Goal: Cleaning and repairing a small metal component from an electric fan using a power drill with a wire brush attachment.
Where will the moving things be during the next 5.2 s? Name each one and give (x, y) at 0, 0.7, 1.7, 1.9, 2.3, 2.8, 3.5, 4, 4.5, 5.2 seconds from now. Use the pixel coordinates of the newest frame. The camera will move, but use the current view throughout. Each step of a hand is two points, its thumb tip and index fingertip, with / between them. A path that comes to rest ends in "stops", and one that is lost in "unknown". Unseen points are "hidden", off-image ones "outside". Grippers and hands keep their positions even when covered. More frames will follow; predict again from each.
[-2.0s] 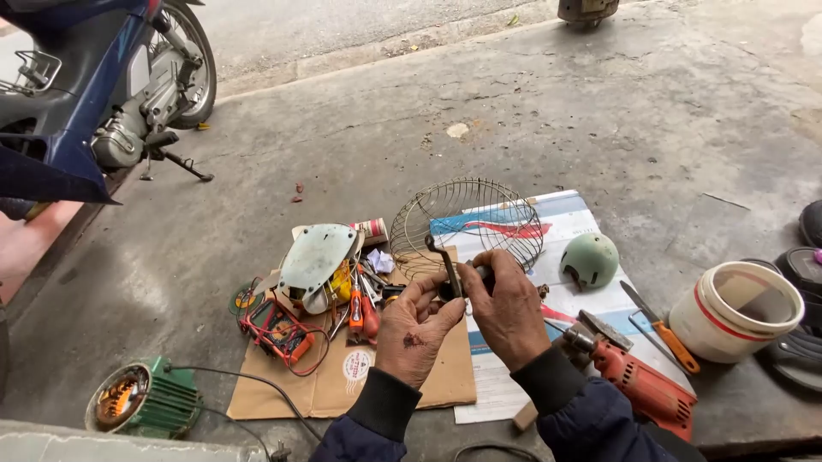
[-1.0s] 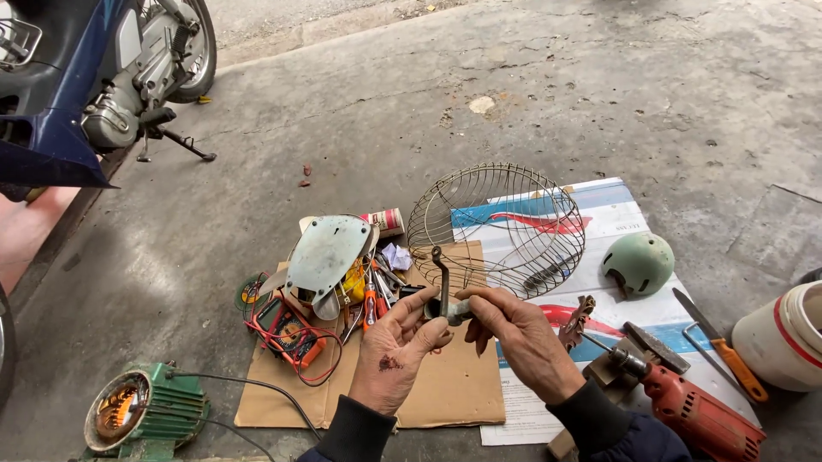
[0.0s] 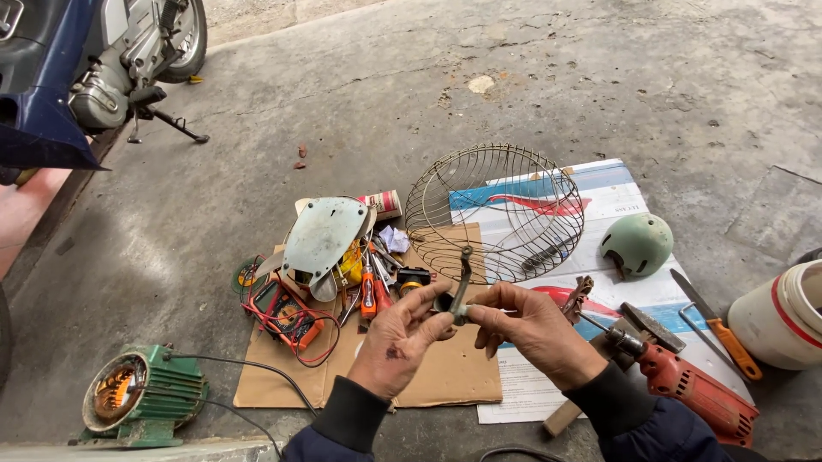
pale green fan neck joint with metal link arm: (456, 308) (465, 307) (466, 311) (470, 313) (460, 309) (481, 319) (463, 304) (469, 306) (476, 304) (466, 309)
left hand: (451, 322)/(452, 284) (452, 316)/(457, 276) (472, 321)/(464, 286) (476, 328)/(470, 288) (452, 317)/(455, 283) (479, 332)/(484, 293) (448, 307)/(457, 273) (459, 314)/(464, 274) (476, 323)/(477, 286) (464, 314)/(462, 279)
right hand: (471, 312)/(470, 316) (497, 316)/(476, 309) (477, 328)/(470, 329) (477, 326)/(478, 330) (494, 334)/(483, 332) (491, 329)/(486, 332) (495, 325)/(487, 325) (492, 322)/(490, 329) (487, 317)/(493, 330) (504, 320)/(479, 311)

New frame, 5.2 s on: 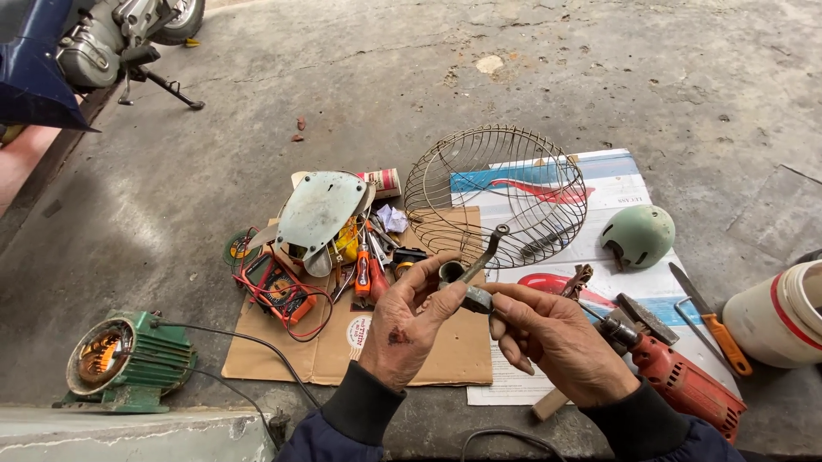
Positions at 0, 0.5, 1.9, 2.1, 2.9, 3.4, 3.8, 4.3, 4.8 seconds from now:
pale green fan neck joint with metal link arm: (464, 286) (467, 287) (461, 292) (459, 301) (457, 308) (457, 306) (451, 352) stops
small bent gray metal strip: hidden hidden hidden hidden (469, 299) (497, 286) hidden hidden hidden
left hand: (462, 290)/(461, 256) (468, 296)/(467, 264) (451, 304)/(455, 268) (459, 316)/(460, 278) (458, 306)/(458, 294) (462, 309)/(464, 307) (451, 347)/(451, 361) (447, 352)/(450, 361) (449, 354)/(450, 362)
right hand: (501, 300)/(476, 290) (488, 303)/(481, 310) (490, 314)/(470, 302) (466, 319)/(465, 326) (484, 298)/(466, 284) (500, 287)/(501, 298) (485, 339)/(487, 349) (458, 348)/(468, 363) (459, 350)/(466, 364)

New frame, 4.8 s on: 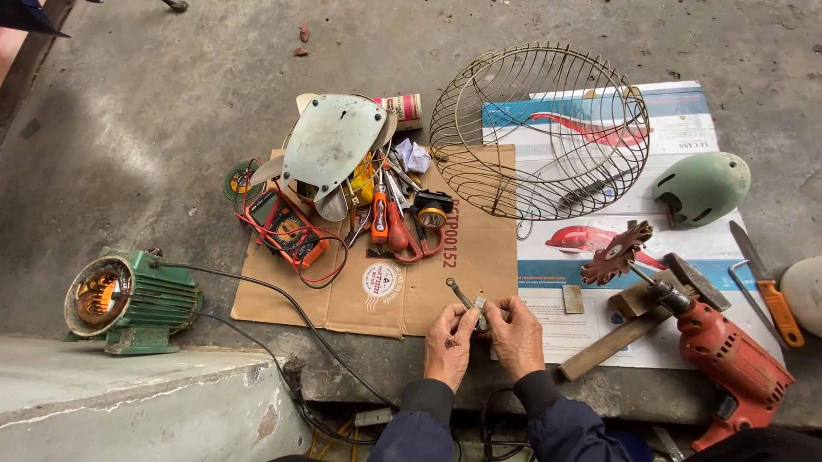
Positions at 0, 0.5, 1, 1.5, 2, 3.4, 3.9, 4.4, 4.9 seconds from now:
pale green fan neck joint with metal link arm: (475, 312) (475, 313) (475, 313) (476, 313) (476, 313) (477, 313) (473, 325) (534, 358) (557, 330)
left hand: (477, 311)/(476, 318) (476, 312)/(476, 317) (476, 312)/(476, 318) (477, 311)/(476, 317) (478, 311)/(477, 317) (479, 311)/(478, 316) (478, 340)/(473, 322) (513, 385)/(527, 342) (529, 335)/(537, 286)
right hand: (486, 305)/(492, 320) (485, 307)/(493, 323) (486, 309)/(494, 324) (487, 310)/(493, 322) (485, 308)/(493, 320) (487, 309)/(493, 323) (487, 305)/(493, 318) (551, 328)/(547, 329) (624, 304)/(596, 311)

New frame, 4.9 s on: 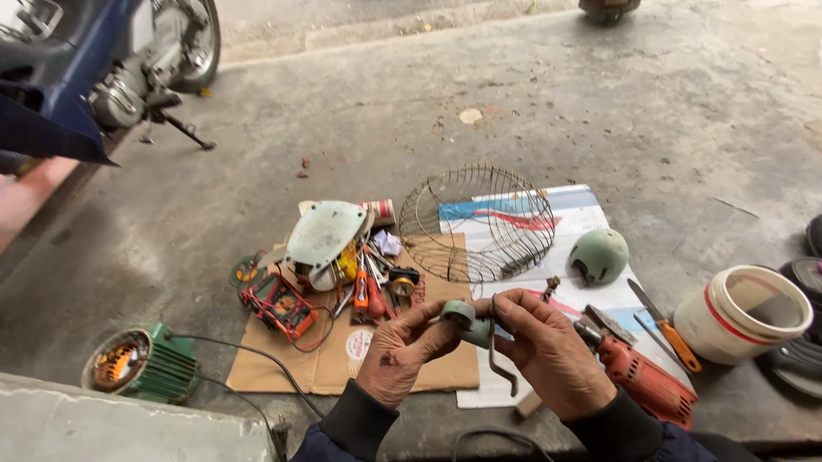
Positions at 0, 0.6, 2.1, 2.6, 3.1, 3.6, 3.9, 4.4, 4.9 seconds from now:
pale green fan neck joint with metal link arm: (470, 325) (455, 282) (457, 329) (444, 331) (449, 333) stops
left hand: (452, 327)/(459, 302) (472, 290)/(470, 264) (443, 336)/(464, 315) (440, 330)/(450, 320) (450, 333)/(457, 321) (451, 339)/(464, 321) (452, 342)/(464, 324) (453, 341)/(468, 319) (457, 337)/(466, 331)
right hand: (504, 301)/(491, 308) (463, 279)/(459, 273) (463, 319)/(443, 317) (459, 325)/(436, 322) (461, 325)/(443, 324) (461, 326)/(444, 330) (467, 333)/(449, 332) (465, 327)/(452, 330) (455, 330)/(453, 332)

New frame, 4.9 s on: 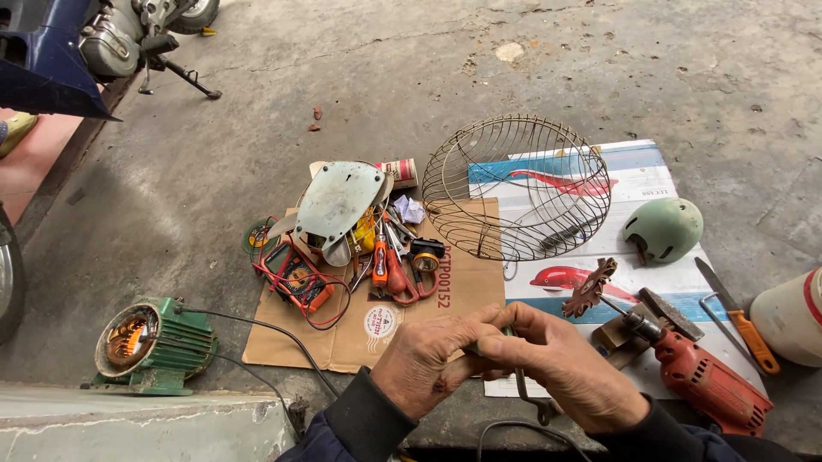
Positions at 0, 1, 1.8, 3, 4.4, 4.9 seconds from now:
pale green fan neck joint with metal link arm: (480, 346) (482, 341) (472, 350) (484, 342) (486, 326) (472, 304)
left hand: (486, 350)/(499, 343) (493, 351)/(498, 337) (484, 358)/(498, 352) (502, 357)/(510, 336) (490, 346)/(489, 317) (479, 318)/(467, 301)
right hand: (484, 341)/(481, 338) (495, 343)/(469, 331) (474, 343)/(462, 345) (499, 337)/(480, 341) (546, 295)/(528, 299) (557, 293)/(530, 290)

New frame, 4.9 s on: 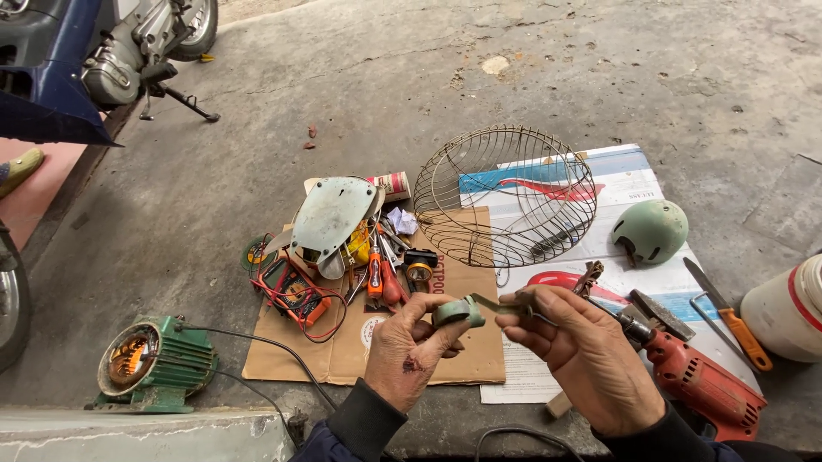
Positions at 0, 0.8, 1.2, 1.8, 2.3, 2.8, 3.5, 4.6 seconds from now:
pale green fan neck joint with metal link arm: (462, 312) (479, 315) (487, 315) (481, 305) (492, 417) (487, 438) (483, 412) (483, 413)
small bent gray metal strip: (524, 299) (529, 288) (532, 288) (533, 284) (541, 389) hidden hidden hidden
left hand: (470, 325)/(458, 309) (460, 313)/(470, 303) (468, 326)/(473, 311) (475, 322)/(471, 300) (488, 435)/(481, 423) (488, 458)/(482, 442) (486, 427)/(478, 411) (490, 426)/(480, 416)
right hand: (543, 298)/(518, 296) (546, 285)/(526, 289) (550, 284)/(534, 286) (538, 292)/(530, 285) (545, 393)/(544, 396) (505, 401)/(504, 407) (496, 401)/(497, 419) (490, 405)/(502, 418)

